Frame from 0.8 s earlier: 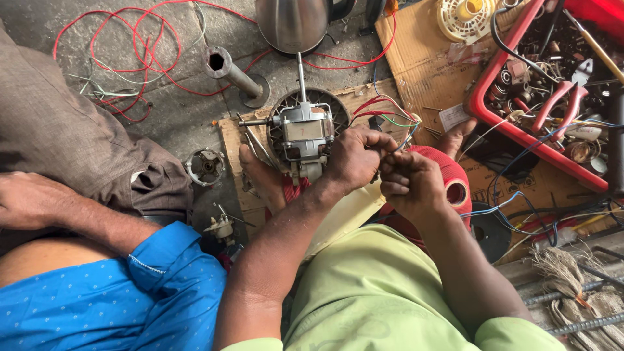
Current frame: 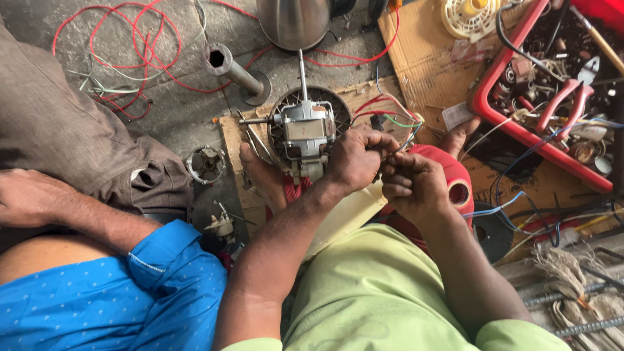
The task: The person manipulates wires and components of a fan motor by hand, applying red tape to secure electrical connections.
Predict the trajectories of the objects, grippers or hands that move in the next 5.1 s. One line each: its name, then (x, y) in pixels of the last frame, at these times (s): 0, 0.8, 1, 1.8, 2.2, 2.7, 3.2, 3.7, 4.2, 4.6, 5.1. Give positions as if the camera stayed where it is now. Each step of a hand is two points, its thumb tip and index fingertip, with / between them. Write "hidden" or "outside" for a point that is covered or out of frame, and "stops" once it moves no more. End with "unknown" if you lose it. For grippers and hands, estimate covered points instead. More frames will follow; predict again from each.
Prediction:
left hand: (388, 148)/(393, 145) (386, 147)/(394, 145) (386, 148)/(392, 143) (386, 148)/(392, 144) (386, 150)/(392, 146) (386, 152)/(391, 148) (383, 151)/(389, 145) (383, 152)/(387, 144) (381, 152)/(385, 143) (382, 154)/(385, 146) (372, 145)/(374, 136)
right hand: (400, 154)/(393, 158) (405, 156)/(398, 158) (396, 168)/(406, 150) (392, 162)/(401, 152) (397, 163)/(394, 159) (400, 156)/(398, 159) (393, 163)/(396, 157) (403, 153)/(398, 159) (404, 158)/(398, 153) (404, 142)/(396, 150) (402, 144)/(393, 136)

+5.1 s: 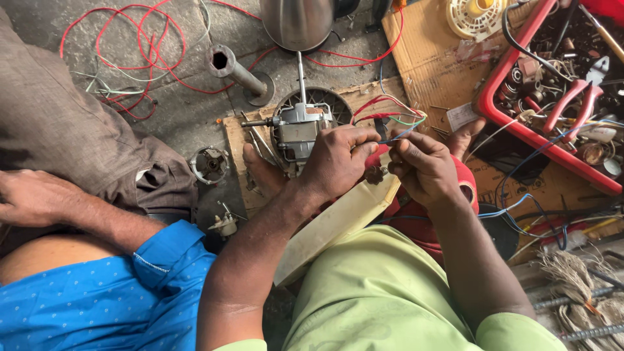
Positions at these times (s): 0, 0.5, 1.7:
red tape roll: (465, 192) hidden (391, 146)
right hand: (406, 142)/(396, 134) (431, 144)/(424, 140) (399, 165)/(392, 154)

